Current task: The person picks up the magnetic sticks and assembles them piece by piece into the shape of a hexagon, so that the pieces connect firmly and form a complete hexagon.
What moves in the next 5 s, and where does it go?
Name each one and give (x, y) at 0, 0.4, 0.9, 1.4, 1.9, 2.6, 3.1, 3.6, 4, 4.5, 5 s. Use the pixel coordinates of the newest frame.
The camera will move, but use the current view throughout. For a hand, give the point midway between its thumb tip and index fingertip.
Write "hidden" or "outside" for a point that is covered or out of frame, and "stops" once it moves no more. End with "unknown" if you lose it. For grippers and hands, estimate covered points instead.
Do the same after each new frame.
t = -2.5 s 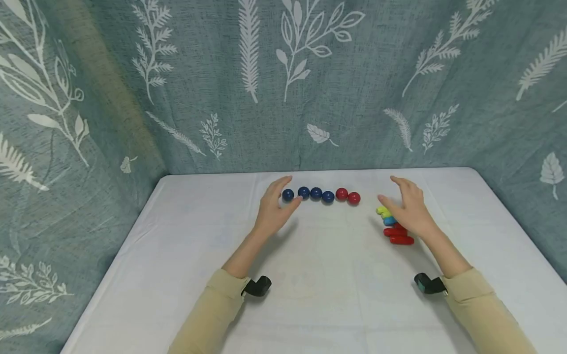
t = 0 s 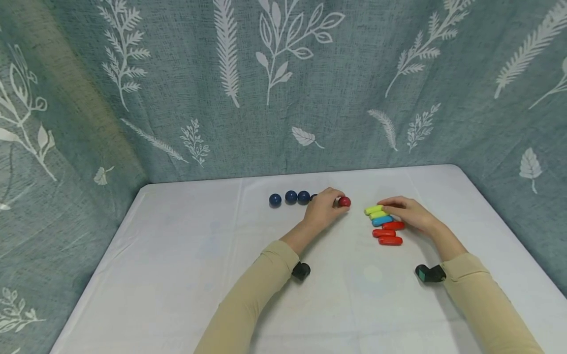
red magnetic ball: (345, 203) (346, 205) (338, 220) (310, 249) (292, 272) (289, 284) (289, 284) (288, 282) stops
yellow-green magnetic stick: (374, 209) (374, 209) (374, 209) (374, 209) (374, 209) (372, 209) (368, 207) (348, 215) (333, 228) (310, 257) (303, 266)
left hand: (334, 201) (335, 203) (326, 217) (301, 245) (284, 268) (280, 280) (279, 280) (279, 279) stops
right hand: (367, 205) (367, 204) (366, 205) (366, 205) (366, 205) (365, 204) (358, 205) (339, 213) (325, 225) (302, 252) (296, 261)

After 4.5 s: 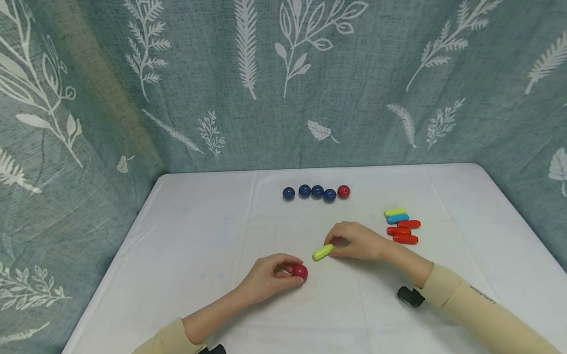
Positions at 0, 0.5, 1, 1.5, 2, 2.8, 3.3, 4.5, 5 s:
red magnetic ball: (344, 192) (344, 192) (344, 192) (344, 192) (343, 192) (332, 239) (329, 250) stops
yellow-green magnetic stick: (322, 252) (316, 260) (314, 263) stops
left hand: (290, 268) (290, 269) (290, 269) (290, 270) (290, 270) (290, 271) (290, 272) (314, 249) (314, 250)
right hand: (315, 247) (308, 256) (309, 253) (332, 195) (329, 190) (320, 237) (317, 249) (377, 209) (370, 208)

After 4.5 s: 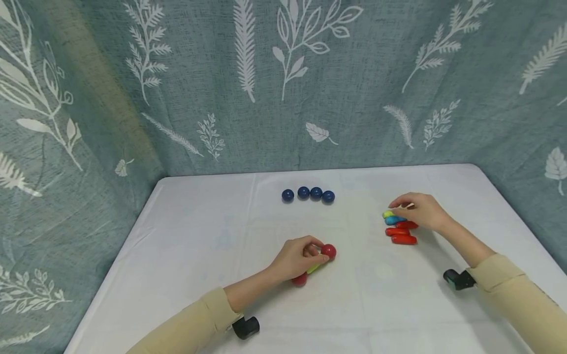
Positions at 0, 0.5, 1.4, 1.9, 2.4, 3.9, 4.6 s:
red magnetic ball: (299, 279) (299, 279) (299, 279) (289, 281) (283, 282) (278, 283) (274, 284)
red magnetic ball: (329, 252) (328, 252) (327, 253) (319, 250) (313, 249) (307, 250) (303, 250)
yellow-green magnetic stick: (313, 268) (313, 268) (313, 268) (301, 273) (296, 274) (289, 275) (286, 276)
yellow-green magnetic stick: (390, 213) (387, 208) (343, 244) (336, 246) (331, 247) (324, 246) (322, 247)
dark blue magnetic ball: (329, 198) (329, 198) (329, 198) (329, 198) (329, 198) (338, 219) (337, 239)
right hand: (375, 210) (368, 209) (326, 245) (323, 245) (337, 232) (323, 219) (323, 239)

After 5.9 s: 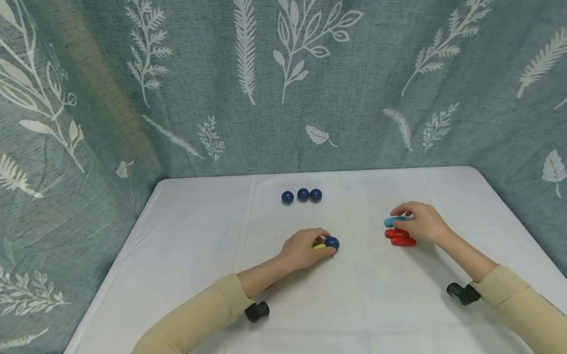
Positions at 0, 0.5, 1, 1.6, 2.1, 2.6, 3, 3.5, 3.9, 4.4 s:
dark blue magnetic ball: (332, 243) (330, 244) (329, 245) (325, 245) (321, 245) (320, 245) (319, 245) stops
light blue magnetic stick: (395, 221) (373, 225) (348, 239) (342, 242) (335, 244) stops
right hand: (377, 219) (354, 225) (330, 239) (328, 242) (327, 243) (329, 242) (328, 242) (320, 217) (308, 195) (305, 198)

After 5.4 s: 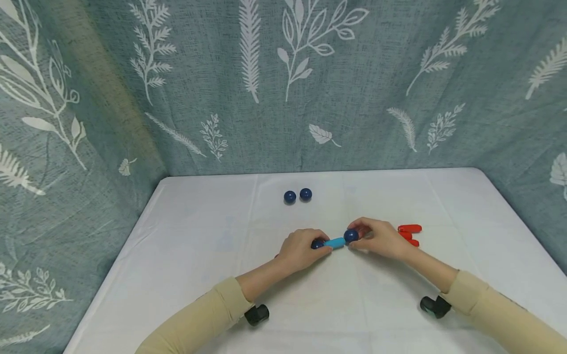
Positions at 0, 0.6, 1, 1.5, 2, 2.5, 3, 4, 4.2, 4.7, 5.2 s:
red magnetic ball: (276, 256) (276, 257) (276, 258) (275, 259) (272, 259) (268, 259) (262, 261) (246, 267) stops
yellow-green magnetic stick: hidden hidden (288, 253) (289, 252) (286, 253) (281, 255) (275, 256) (264, 259) stops
dark blue magnetic ball: (317, 244) (314, 242) hidden hidden hidden hidden hidden (280, 249) stops
light blue magnetic stick: (334, 243) (330, 242) (334, 241) (335, 242) (332, 242) (328, 242) (322, 242) hidden hidden hidden hidden
dark blue magnetic ball: (351, 236) (346, 238) (346, 239) (348, 240) (345, 240) (340, 240) (335, 241) (320, 240) stops
red magnetic stick: (409, 229) (409, 229) (409, 229) (409, 229) (401, 219) (361, 236) (353, 239) (336, 239) stops
dark blue magnetic ball: (306, 195) (306, 195) (306, 195) (306, 195) (306, 195) (306, 195) (306, 195) (306, 195) (306, 195) (324, 209) (352, 230)
left hand: (318, 242) (315, 241) (333, 238) (336, 238) (333, 238) (329, 238) (324, 239) (319, 239) stops
right hand: (337, 235) (335, 239) (338, 237) (387, 222) (383, 222) (348, 237) (339, 238) (300, 195) (292, 194) (309, 208) (336, 229)

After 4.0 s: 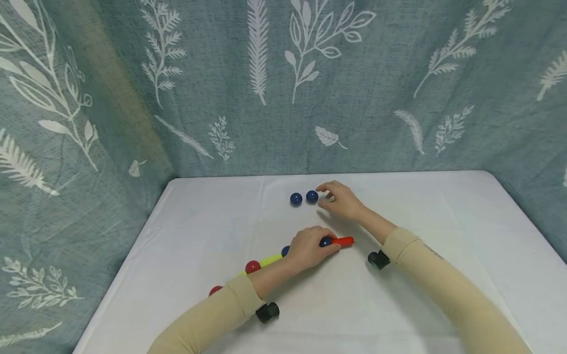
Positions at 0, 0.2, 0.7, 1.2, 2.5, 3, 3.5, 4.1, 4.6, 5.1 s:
red magnetic ball: (216, 291) (215, 291) (214, 292) (213, 291) (228, 292) (251, 296) (270, 305) (314, 313) (338, 306) (345, 304)
red magnetic ball: (252, 267) (252, 267) (251, 268) (251, 267) (262, 259) (271, 257) (281, 261) (291, 272) (300, 276) hidden
yellow-green magnetic stick: (237, 276) (236, 276) (235, 276) (236, 276) (241, 281) (262, 278) (276, 283) hidden hidden hidden
yellow-green magnetic stick: (270, 260) (270, 259) (268, 260) (268, 260) (279, 254) (285, 245) (290, 246) (290, 255) (293, 263) (295, 267)
dark blue magnetic ball: (286, 251) (286, 250) (284, 251) (284, 251) (294, 246) (297, 233) (299, 231) (289, 240) (287, 246) (287, 251)
light blue magnetic stick: hidden hidden hidden hidden (312, 240) (314, 230) (315, 228) (305, 232) (301, 236) (299, 239)
dark blue magnetic ball: (326, 242) (326, 242) (325, 243) (324, 240) (329, 235) (330, 227) (333, 226) (320, 226) (315, 226) (311, 226)
red magnetic stick: (343, 241) (342, 241) (340, 243) (341, 240) (347, 233) (348, 228) (350, 228) (338, 227) (332, 225) (328, 225)
dark blue magnetic ball: (312, 197) (312, 196) (331, 211) (359, 232) (363, 231) (366, 228) (368, 227) (356, 225) (349, 222) (345, 223)
left hand: (325, 241) (324, 241) (324, 242) (324, 240) (264, 256) (266, 254) (262, 294) (301, 308) (322, 302) (328, 300)
right hand: (306, 197) (298, 196) (315, 210) (342, 230) (337, 233) (339, 229) (341, 228) (330, 226) (324, 223) (320, 224)

